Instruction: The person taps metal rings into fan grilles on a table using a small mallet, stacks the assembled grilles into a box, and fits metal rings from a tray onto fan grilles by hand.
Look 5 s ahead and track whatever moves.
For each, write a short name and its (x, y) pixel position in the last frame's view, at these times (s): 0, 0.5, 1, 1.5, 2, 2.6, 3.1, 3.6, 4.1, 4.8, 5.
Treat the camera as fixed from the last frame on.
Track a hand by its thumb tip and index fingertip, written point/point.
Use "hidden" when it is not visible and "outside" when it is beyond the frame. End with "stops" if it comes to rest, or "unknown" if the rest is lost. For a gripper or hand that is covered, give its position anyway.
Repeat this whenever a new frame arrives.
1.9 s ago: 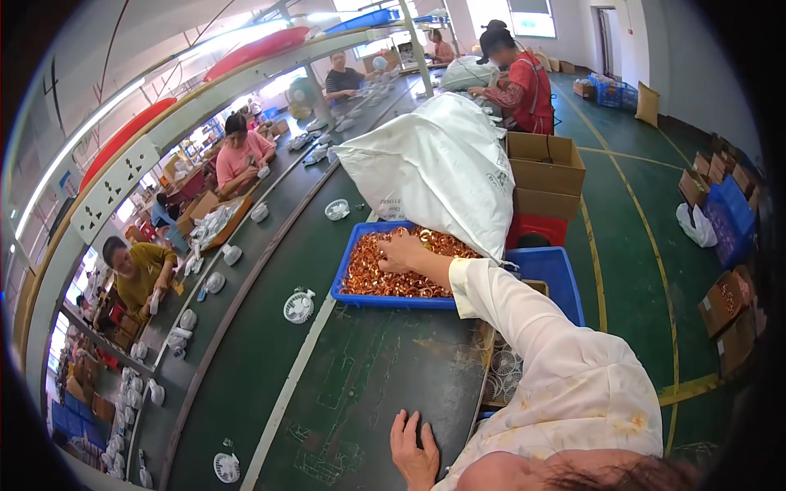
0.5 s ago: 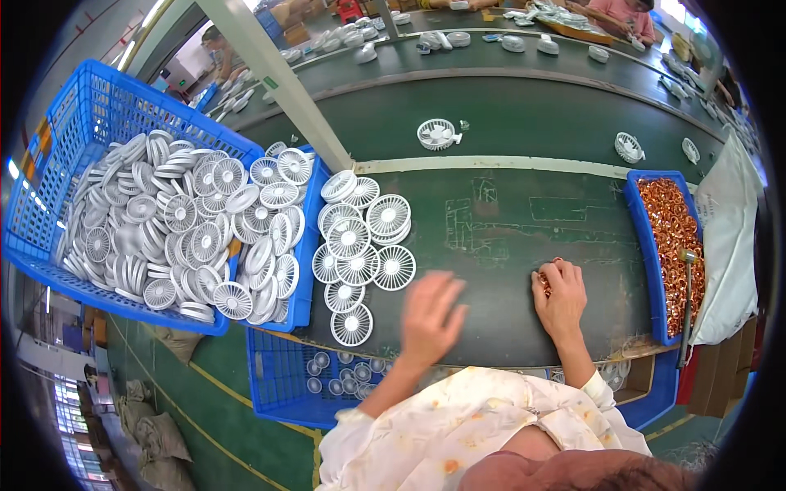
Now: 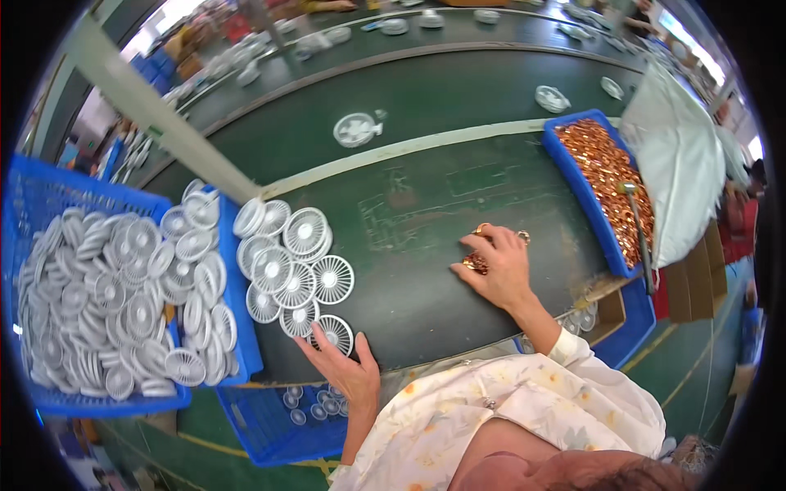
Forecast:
white fan grille: (333, 336) (394, 297) (394, 301) (392, 280) (454, 267) (467, 273) (466, 289) (483, 286) (525, 153) stops
white fan grille: (330, 280) (330, 280) (330, 280) (330, 280) (330, 280) (330, 280) (330, 280) (330, 280) (330, 280) (342, 268) (340, 268)
copper ring: hidden hidden hidden (497, 242) (482, 264) hidden hidden hidden hidden hidden hidden
left hand: (360, 336)/(313, 324) (415, 312)/(386, 283) (403, 314)/(387, 287) (379, 275)/(377, 269) (432, 270)/(436, 261) (445, 279)/(447, 269) (436, 279)/(445, 277) (465, 286)/(460, 273) (407, 253)/(380, 221) (363, 274)/(337, 251) (366, 281)/(349, 258)
right hand: (460, 268)/(469, 242) (457, 277)/(451, 258) (515, 247)/(519, 243) (504, 247)/(499, 244) (487, 274)/(478, 258) (464, 287)/(461, 272) (454, 298)/(453, 286) (471, 283)/(467, 263) (517, 165)/(522, 157) (516, 172)/(520, 152) (518, 170)/(521, 148)

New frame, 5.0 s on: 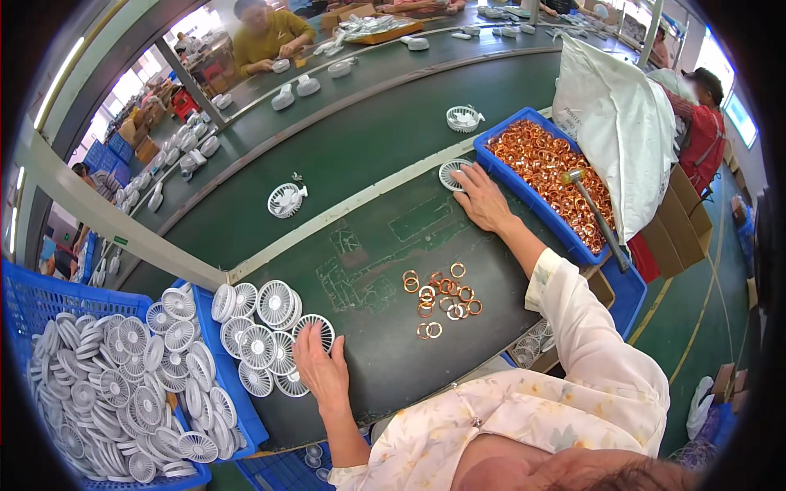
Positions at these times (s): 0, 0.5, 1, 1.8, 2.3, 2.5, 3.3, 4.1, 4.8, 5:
white fan grille: (313, 335) (348, 339) (372, 329) (389, 315) (395, 316) (393, 315) (419, 330) (410, 203) (415, 188) (415, 188)
white fan grille: (275, 302) (275, 302) (275, 302) (275, 302) (275, 302) (275, 302) (275, 302) (275, 302) (282, 303) (304, 295)
copper ring: hidden (459, 270) (447, 288) (423, 303) (401, 317) (400, 316) hidden hidden hidden hidden
copper ring: hidden hidden hidden hidden hidden hidden hidden (476, 318) (456, 295) (426, 300)
left hand: (339, 342)/(317, 325) (365, 346)/(340, 323) (371, 330)/(365, 324) (376, 318)/(380, 310) (386, 322)/(389, 313) (392, 326)/(387, 312) (408, 337)/(405, 326) (422, 222)/(418, 203) (307, 306)/(282, 287) (311, 306)/(303, 291)
right hand: (458, 196)/(455, 174) (469, 283)/(466, 275) (450, 284)/(444, 282) (429, 305)/(420, 295) (407, 325)/(401, 310) (408, 324)/(403, 309) (420, 343)/(412, 331) (479, 329)/(479, 322) (465, 296)/(453, 280) (436, 300)/(425, 287)

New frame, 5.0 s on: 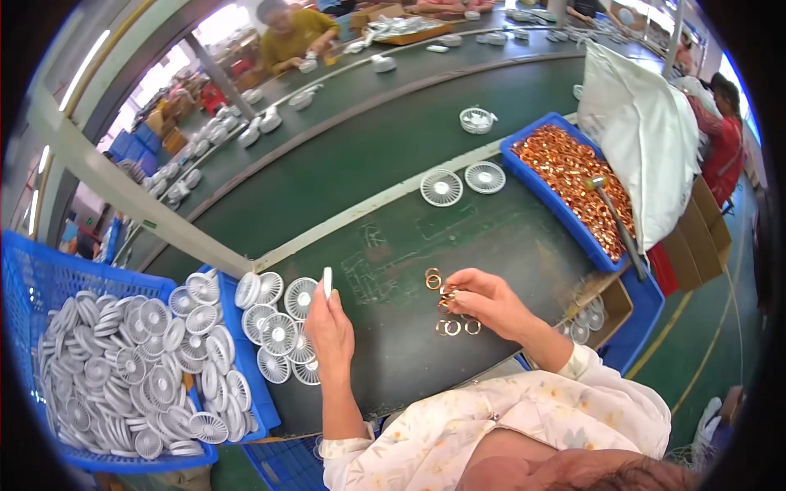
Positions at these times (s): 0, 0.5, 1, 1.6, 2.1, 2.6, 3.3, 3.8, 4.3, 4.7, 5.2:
white fan grille: (328, 285) (415, 297) (419, 298) (427, 300) (407, 277) (395, 209) stops
white fan grille: (303, 298) (303, 298) (303, 298) (303, 298) (303, 298) (303, 298) (315, 297) (322, 305) (407, 300) (420, 298) (438, 313)
white fan grille: hidden hidden hidden hidden hidden hidden (319, 300) (336, 306) stops
copper ring: (447, 297) (438, 293) (433, 290) (423, 303) hidden hidden hidden hidden hidden hidden hidden
copper ring: hidden hidden hidden hidden hidden (487, 300) (472, 292) (446, 300) (423, 301) (422, 302) hidden
left hand: (334, 297)/(326, 282) (387, 299)/(401, 287) (394, 301)/(407, 290) (408, 305)/(418, 297) (408, 283)/(398, 273) (415, 227)/(401, 208) (333, 311)/(315, 293) (335, 316)/(323, 319) (385, 308)/(387, 308) (409, 313)/(405, 295) (418, 319)/(419, 305)
right hand: (457, 297)/(447, 285) (444, 301)/(435, 286) (440, 300)/(435, 288) (431, 311)/(425, 298) (478, 280)/(477, 262) (489, 310)/(491, 302) (473, 302)/(475, 282) (449, 309)/(437, 293) (428, 310)/(419, 293) (427, 309)/(423, 294) (435, 327)/(431, 316)

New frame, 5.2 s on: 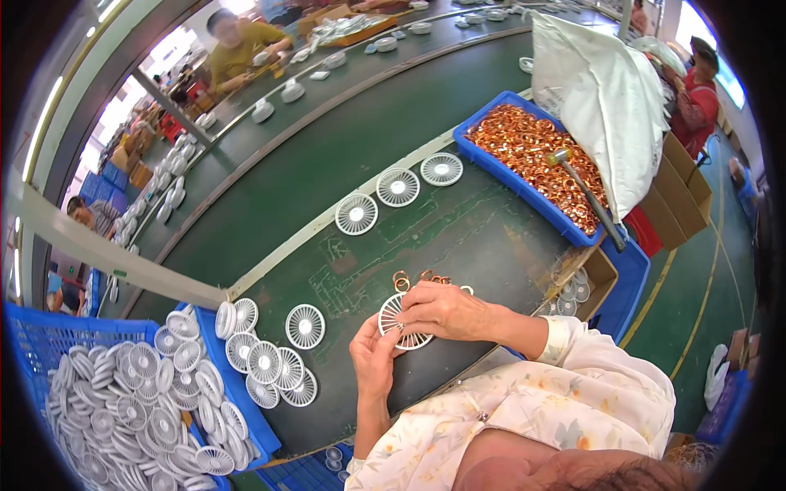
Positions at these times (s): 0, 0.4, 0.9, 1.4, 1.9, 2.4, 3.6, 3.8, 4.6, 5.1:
white fan grille: (407, 320) (426, 304) (480, 192) stops
white fan grille: (305, 327) (305, 327) (306, 325) (316, 313) (400, 311) (410, 311) (432, 320) (431, 315) (449, 211) (449, 211)
white fan grille: (286, 368) (286, 368) (286, 368) (286, 368) (286, 368) (286, 368) (286, 368) (286, 368) (301, 349) (328, 336)
copper ring: hidden hidden (465, 294) (465, 289) (439, 300) (417, 309) (429, 319) (429, 314) hidden hidden
left hand: (391, 326)/(391, 311) (418, 305)/(411, 293) (347, 319)/(313, 302) (327, 321)/(316, 312) (376, 316)/(388, 306) (394, 318)/(401, 306) (425, 321)/(418, 310) (426, 318)/(417, 305) (338, 365)/(311, 350) (347, 348)/(313, 339)
right hand: (409, 332)/(403, 322) (424, 305)/(418, 295) (480, 212)/(480, 194) (467, 302)/(469, 293) (442, 300)/(434, 294) (423, 319)/(415, 299) (429, 315)/(423, 304) (428, 309)/(427, 306) (451, 295)/(451, 288) (449, 279)/(449, 279)

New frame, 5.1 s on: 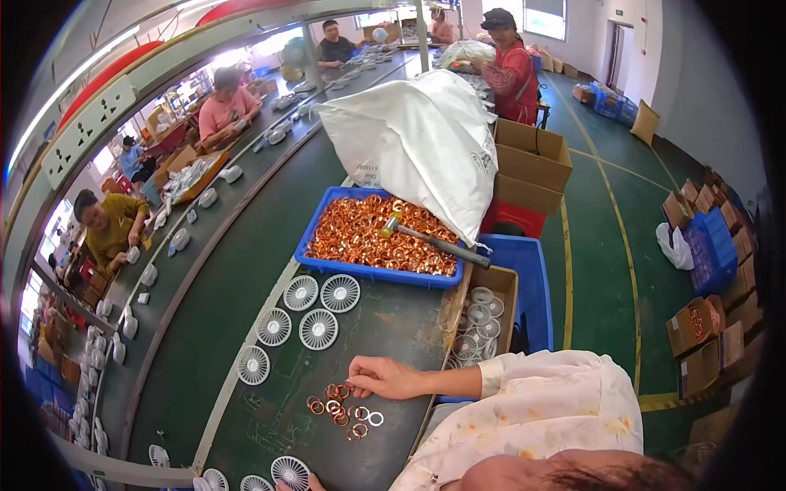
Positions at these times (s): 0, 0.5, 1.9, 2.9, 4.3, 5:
white fan grille: (290, 474) (298, 482) (333, 432) (368, 430) outside (374, 485)
copper ring: (348, 387) (347, 403) (342, 426) (371, 429) hidden hidden
left hand: (312, 475)/(280, 481) (306, 476)/(277, 478) (347, 436)/(333, 426) (372, 433)/(359, 424) (343, 476)/(339, 465) (372, 464)/(358, 461)
right hand: (353, 383)/(355, 382) (355, 403)/(348, 402) (351, 430)/(338, 423) (369, 428)/(358, 423) (361, 466)/(346, 470) (369, 461)/(352, 456)

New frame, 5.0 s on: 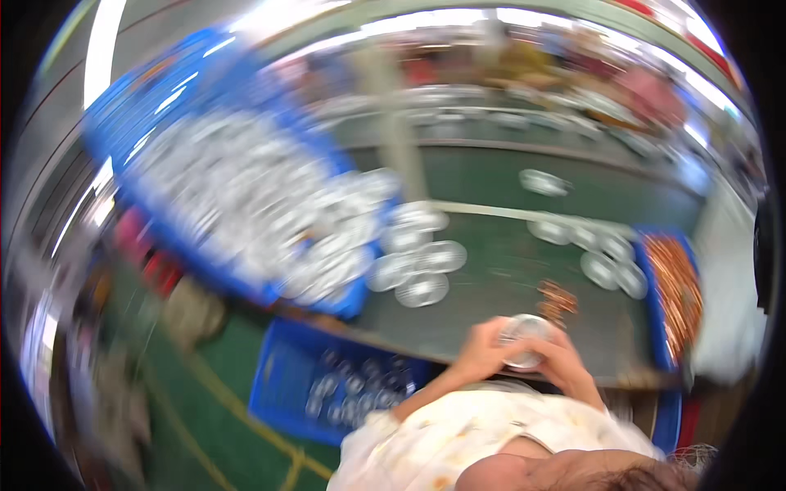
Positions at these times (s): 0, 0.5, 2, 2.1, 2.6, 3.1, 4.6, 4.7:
white fan grille: (526, 341) (622, 311) hidden hidden hidden hidden (638, 308) (638, 308)
white fan grille: (422, 288) (422, 288) (459, 300) (471, 305) (488, 311) (496, 315) (514, 325) (516, 325)
copper ring: hidden hidden (571, 297) (564, 296) (547, 300) (548, 305) (542, 319) (537, 319)
left hand: (530, 341)/(523, 331) (516, 329)/(512, 305) (437, 295)/(447, 300) (447, 299)/(459, 304) (467, 304)/(476, 305) (479, 307)/(485, 308) (504, 316)/(506, 314) (500, 323)/(500, 319)
right hand: (529, 338)/(522, 326) (614, 325)/(622, 315) (576, 299)/(579, 301) (569, 299)/(571, 301) (555, 301)/(549, 286) (555, 305)/(547, 292) (552, 313)/(549, 306) (543, 322)/(540, 316)

